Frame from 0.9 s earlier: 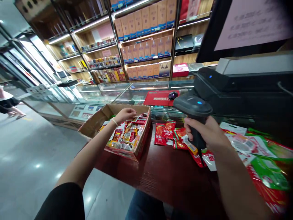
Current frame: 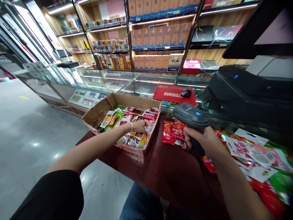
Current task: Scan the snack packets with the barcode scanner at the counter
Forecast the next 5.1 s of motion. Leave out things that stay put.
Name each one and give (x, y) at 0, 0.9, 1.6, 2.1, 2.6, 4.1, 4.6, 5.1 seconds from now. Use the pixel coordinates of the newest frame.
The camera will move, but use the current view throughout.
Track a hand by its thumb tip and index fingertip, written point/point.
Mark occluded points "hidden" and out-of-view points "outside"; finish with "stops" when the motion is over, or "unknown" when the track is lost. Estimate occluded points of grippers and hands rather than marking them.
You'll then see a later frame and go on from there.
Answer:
black barcode scanner: (192, 122) (265, 130) (216, 149) (249, 148) outside (174, 111) (178, 113) (210, 111)
small clear and red snack packet: (148, 128) (192, 109) (181, 125) (180, 127) (223, 136) hidden hidden hidden
green snack pouch: (115, 119) (115, 119) (115, 119) (115, 119) (115, 119) (115, 119) (115, 118) (134, 106)
left hand: (148, 137)/(148, 128) (190, 112)/(184, 108) (185, 130)/(181, 125) (183, 130)/(182, 127) (221, 138)/(227, 136) (120, 115)/(119, 113) (124, 118)/(120, 118) (126, 95)/(128, 95)
right hand: (180, 128)/(187, 135) (248, 131)/(246, 140) (210, 154)/(212, 158) (238, 150)/(239, 161) outside (166, 115)/(169, 117) (170, 117)/(173, 121) (198, 115)/(200, 124)

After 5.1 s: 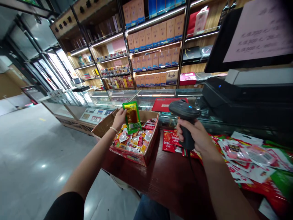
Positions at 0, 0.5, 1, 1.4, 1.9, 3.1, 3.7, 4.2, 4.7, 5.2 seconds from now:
black barcode scanner: (185, 116) (196, 114) (233, 123) (239, 139) (218, 144) outside (267, 136) (185, 119) (181, 118) (193, 116)
green snack pouch: (132, 117) (149, 111) (178, 132) (177, 142) (173, 144) (221, 151) (198, 174) stops
left hand: (128, 110)/(129, 110) (145, 110)/(143, 107) (184, 125)/(184, 125) (180, 135)/(184, 137) (178, 140)/(181, 141) (215, 144)/(213, 134) (201, 135)/(203, 129) (139, 119)/(141, 116) (138, 128)/(142, 124) (138, 128)/(139, 128)
right hand: (177, 120)/(181, 127) (187, 118)/(189, 123) (223, 127)/(226, 133) (229, 141)/(234, 150) (212, 147)/(219, 157) outside (254, 136)/(255, 142) (177, 121)/(181, 128) (174, 121)/(177, 124) (185, 119)/(186, 122)

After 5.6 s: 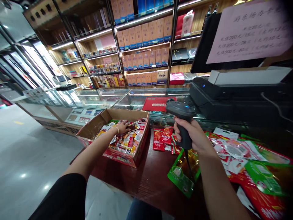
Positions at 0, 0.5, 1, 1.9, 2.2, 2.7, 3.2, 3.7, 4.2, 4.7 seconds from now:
black barcode scanner: (182, 116) (187, 114) (214, 127) (224, 143) (215, 140) (186, 116) (176, 115) (187, 114) (189, 115) (197, 114)
white packet with dark brown snack: (130, 127) (128, 112) (162, 120) (174, 135) (159, 152) stops
small white and pink snack packet: hidden hidden hidden hidden hidden hidden (142, 123) (143, 113) (147, 114) (158, 115)
left hand: (130, 128)/(129, 125) (127, 115)/(126, 114) (160, 119)/(159, 118) (171, 132)/(171, 127) (168, 125)/(168, 122) (143, 109)/(143, 107) (143, 121)/(142, 122) (143, 114)/(141, 114) (148, 109)/(154, 114) (161, 112)/(161, 114)
right hand: (174, 119)/(178, 125) (180, 118)/(181, 123) (205, 130)/(208, 135) (216, 145)/(221, 158) (209, 143)/(213, 154) (178, 119)/(181, 123) (170, 119)/(174, 124) (179, 117)/(182, 121) (181, 118)/(183, 122) (188, 117)/(191, 122)

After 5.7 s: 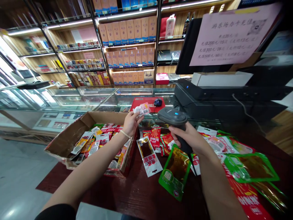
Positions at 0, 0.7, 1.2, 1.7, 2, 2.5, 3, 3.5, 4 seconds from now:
black barcode scanner: (175, 122) (205, 115) (222, 115) (199, 117) (182, 119) (180, 120) (196, 118) (196, 120) (229, 116)
small white and pink snack packet: (142, 110) (154, 123) (163, 141) stops
long red snack packet: hidden hidden (122, 130) (122, 130) (122, 130) (122, 130) (125, 109) (148, 107) (161, 113)
left hand: (140, 111)/(138, 111) (153, 123)/(150, 122) (161, 134)/(161, 129) (136, 117)/(137, 114) (122, 124)/(122, 124) (122, 134)/(121, 129) (124, 112)/(124, 109) (144, 111)/(143, 110) (155, 115)/(152, 113)
right hand: (168, 127)/(173, 129) (196, 118)/(200, 121) (212, 117)/(210, 117) (189, 120)/(191, 123) (173, 124)/(175, 126) (172, 125)/(174, 127) (185, 122)/(188, 127) (189, 126)/(192, 126) (220, 119)/(219, 122)

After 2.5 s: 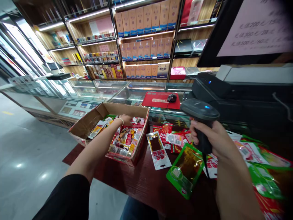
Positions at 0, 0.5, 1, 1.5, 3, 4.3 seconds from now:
black barcode scanner: (201, 117) (222, 116) (222, 119) (270, 117) (192, 132) (185, 126)
long red snack packet: (133, 125) (139, 101) (164, 101) (177, 108) (219, 142) (219, 142)
small pink and orange snack packet: hidden hidden hidden hidden (136, 127) (135, 119)
left hand: (133, 126)/(132, 121) (138, 104)/(137, 102) (159, 105)/(157, 104) (170, 110)/(166, 108) (134, 121)/(134, 121) (135, 120)/(131, 121)
right hand: (190, 121)/(191, 124) (208, 120)/(210, 126) (212, 125)/(214, 126) (258, 121)/(253, 124) (183, 135)/(187, 140) (177, 130)/(181, 137)

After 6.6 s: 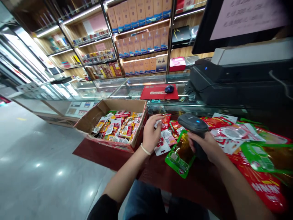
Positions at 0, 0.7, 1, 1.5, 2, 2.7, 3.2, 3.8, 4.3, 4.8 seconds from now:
black barcode scanner: (195, 129) (153, 113) (156, 113) (165, 109) (188, 101) (201, 105) outside outside (249, 90) (161, 112)
white packet with dark brown snack: hidden (110, 128) (110, 126) (116, 110) (134, 99) (150, 94) (182, 116) (212, 133) stops
left hand: (161, 122)/(165, 118) (116, 120)/(116, 118) (115, 124)/(113, 122) (107, 101)/(105, 101) (122, 93)/(123, 93) (138, 86)/(138, 87) (187, 104)/(183, 104) (199, 110)/(201, 107) (151, 104)/(150, 103) (127, 121)/(123, 120)
right hand: (185, 132)/(192, 141) (147, 117)/(153, 119) (150, 117)/(156, 120) (158, 113)/(163, 116) (178, 106)/(183, 113) (194, 111)/(199, 113) (292, 98)/outside outside (231, 93)/(232, 97) (154, 118)/(161, 123)

